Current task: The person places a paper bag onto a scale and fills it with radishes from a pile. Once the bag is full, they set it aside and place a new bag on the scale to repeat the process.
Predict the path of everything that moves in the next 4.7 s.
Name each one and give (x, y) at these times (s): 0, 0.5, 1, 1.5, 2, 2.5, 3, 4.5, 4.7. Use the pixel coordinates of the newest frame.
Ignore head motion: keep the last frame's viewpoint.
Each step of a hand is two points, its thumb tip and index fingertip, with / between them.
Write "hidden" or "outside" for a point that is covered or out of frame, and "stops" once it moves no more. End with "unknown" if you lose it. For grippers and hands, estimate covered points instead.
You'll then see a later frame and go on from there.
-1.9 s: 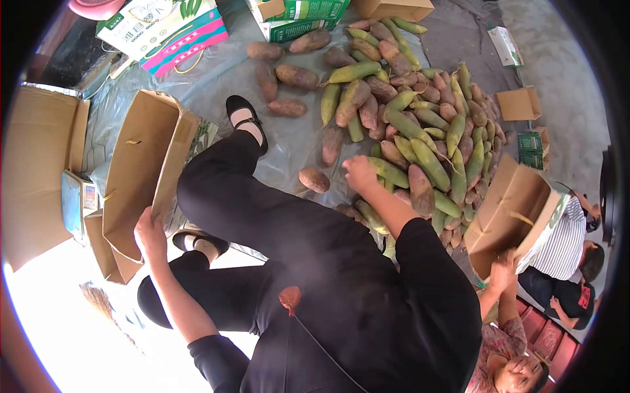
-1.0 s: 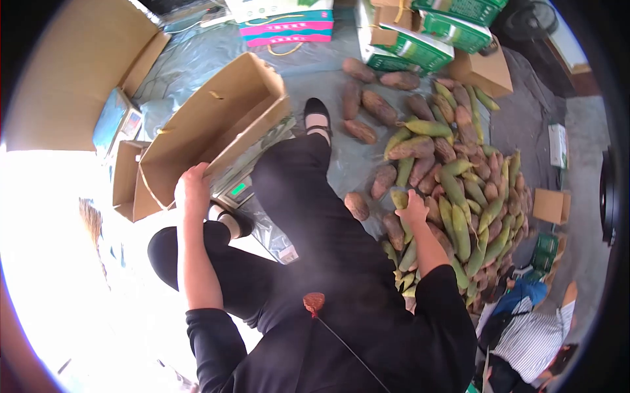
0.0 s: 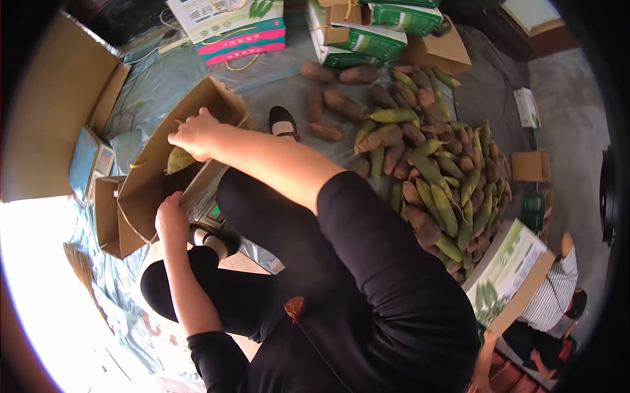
brown paper bag with yellow handles: (177, 162) (180, 154) (187, 158) (187, 158) (181, 159) (180, 175) (180, 161) (175, 165) (175, 166)
green radish: (180, 159) (195, 152) (208, 147) stops
green radish: (425, 195) (425, 195) (425, 195) (430, 193) (369, 122) (137, 171) hidden hidden hidden
green radish: (444, 209) (444, 209) (444, 209) (444, 209) (444, 209) (444, 209) hidden (416, 171) (387, 151)
left hand: (178, 208)/(180, 192) (184, 206)/(182, 195) (185, 208)/(185, 197) (183, 209)/(181, 195) (180, 208)/(184, 200) (179, 207)/(184, 196) (180, 208)/(183, 198) (183, 213)/(184, 208) (184, 213)/(186, 208)
right hand: (197, 150)/(183, 144) (247, 134)/(246, 123) (433, 196)/(445, 182) (435, 209)/(446, 194) (370, 142)/(378, 115) (161, 181)/(143, 153) (228, 138)/(226, 119) (420, 185)/(425, 179) (399, 173)/(398, 163)

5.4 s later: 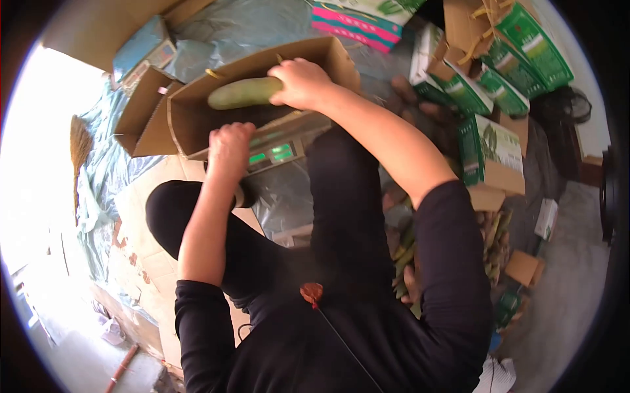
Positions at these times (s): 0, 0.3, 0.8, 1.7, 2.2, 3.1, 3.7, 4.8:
brown paper bag with yellow handles: (261, 98) (268, 96) (272, 95) (262, 93) (261, 93) (267, 95) (277, 95) (267, 94)
green radish: (245, 93) (265, 107) (265, 107) (265, 107) (265, 107) hidden hidden hidden
green radish: hidden hidden (441, 246) (436, 233) (442, 124) (288, 90) stops
left hand: (241, 139)/(247, 136) (240, 134)/(247, 130) (241, 135)/(248, 125) (240, 136)/(246, 132) (242, 137)/(246, 136) (241, 133)/(247, 128) (245, 137)/(248, 123) (240, 135)/(248, 129)
right hand: (276, 101)/(276, 82) (362, 91)/(359, 73) (445, 233)/(453, 230) (431, 246)/(445, 235) (444, 136)/(458, 110) (418, 108)/(424, 90) (427, 240)/(430, 235) (448, 285)/(461, 292)

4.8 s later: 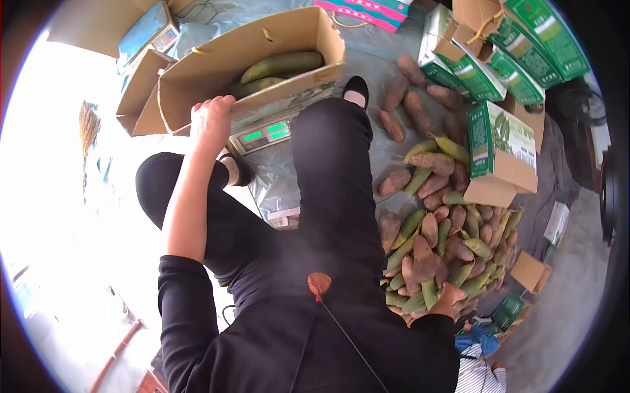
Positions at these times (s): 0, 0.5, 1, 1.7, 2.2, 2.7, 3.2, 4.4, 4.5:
brown paper bag with yellow handles: (251, 69) (241, 68) (237, 70) (249, 70) (262, 66) (263, 69) (256, 70) (246, 75) (245, 76)
green radish: hidden (433, 281) (388, 66) hidden hidden hidden hidden hidden hidden
left hand: (223, 110)/(232, 105) (219, 116)/(219, 104) (210, 124)/(207, 113) (212, 118)/(212, 108) (218, 116)/(219, 104) stops
right hand: (448, 282)/(461, 290) (452, 259)/(448, 261) (422, 91)/(431, 60) (439, 109)/(442, 100) (424, 211)/(425, 210) (451, 229)/(454, 228) (458, 225)/(457, 225) (465, 236)/(465, 242) (470, 237)/(469, 244)

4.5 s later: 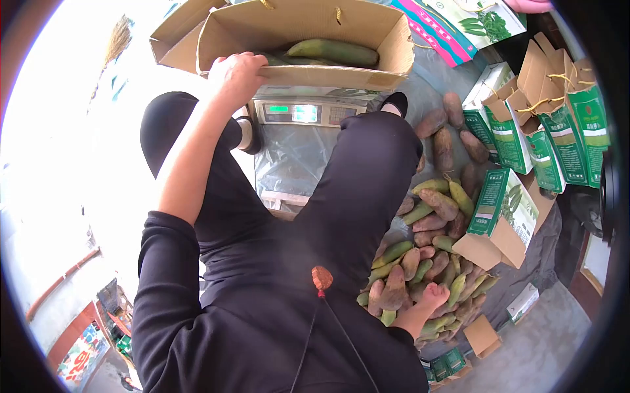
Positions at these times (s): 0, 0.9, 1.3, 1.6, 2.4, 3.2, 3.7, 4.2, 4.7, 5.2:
brown paper bag with yellow handles: (305, 47) (288, 40) (288, 40) (290, 40) (302, 45) (309, 44) (319, 43) (324, 37) (316, 38) (318, 39)
green radish with long root: hidden (503, 112) (296, 27) (291, 43) stops
left hand: (261, 77)/(262, 66) (244, 81)/(246, 72) (248, 80)/(247, 74) (251, 78)/(253, 63) (262, 75)/(264, 57) (268, 73)/(269, 58) (267, 74)/(273, 57) (274, 73)/(278, 57) (276, 75)/(278, 57) (270, 75)/(275, 59)
right hand: (445, 285)/(442, 291) (598, 164)/(588, 179) outside/(346, 3) (457, 120)/(451, 113) (380, 217)/(377, 217) (416, 196)/(414, 195) (436, 189)/(436, 189) (446, 180)/(455, 175) (452, 184)/(452, 182) (451, 194)/(452, 190)

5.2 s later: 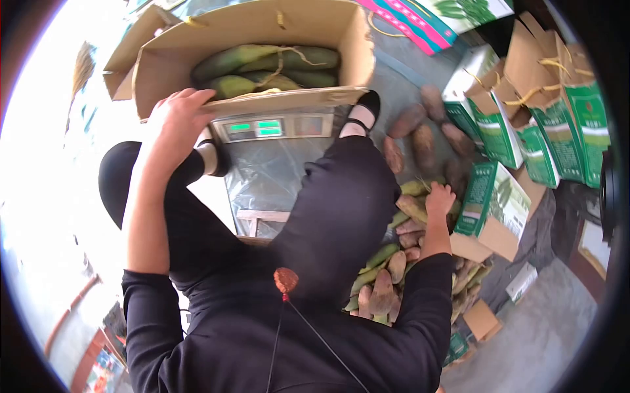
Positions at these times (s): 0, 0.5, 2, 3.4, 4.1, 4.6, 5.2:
yellow-green radish: (451, 204) (429, 187) hidden hidden (422, 185) stops
left hand: (205, 115)/(209, 93) (204, 123)/(206, 97) (206, 121)/(202, 102) (192, 107)/(194, 81) (202, 108)/(206, 83) (200, 103)/(204, 80) (199, 100)/(201, 79)
right hand: (435, 195)/(436, 191) (450, 197)/(452, 198) outside (434, 46)/(428, 47) (377, 237)/(376, 237) (366, 238)/(367, 237) (393, 259)/(392, 260)

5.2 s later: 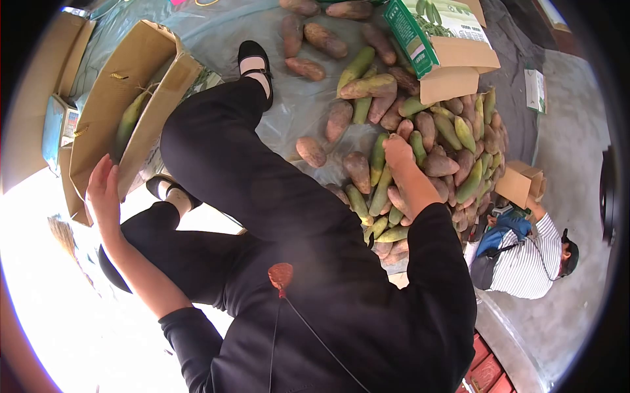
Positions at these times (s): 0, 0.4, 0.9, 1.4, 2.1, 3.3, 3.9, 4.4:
brown paper bag with yellow handles: (133, 110) (133, 110) (133, 110) (133, 110) (133, 110) (108, 139) (93, 164) (93, 164)
green radish: hidden hidden hidden hidden hidden (370, 176) hidden (90, 198)
left hand: (112, 167)/(106, 156) (112, 168)/(107, 157) (113, 168)/(108, 158) (113, 165)/(110, 156) (113, 162)/(109, 154) (113, 183)/(107, 173) (92, 191)/(90, 183) (60, 210)/(56, 203)
right hand: (388, 147)/(389, 148) (381, 160)/(382, 161) (386, 139)/(388, 134) (386, 148)/(386, 142) (380, 155)/(382, 155) (400, 149)/(404, 153) unknown

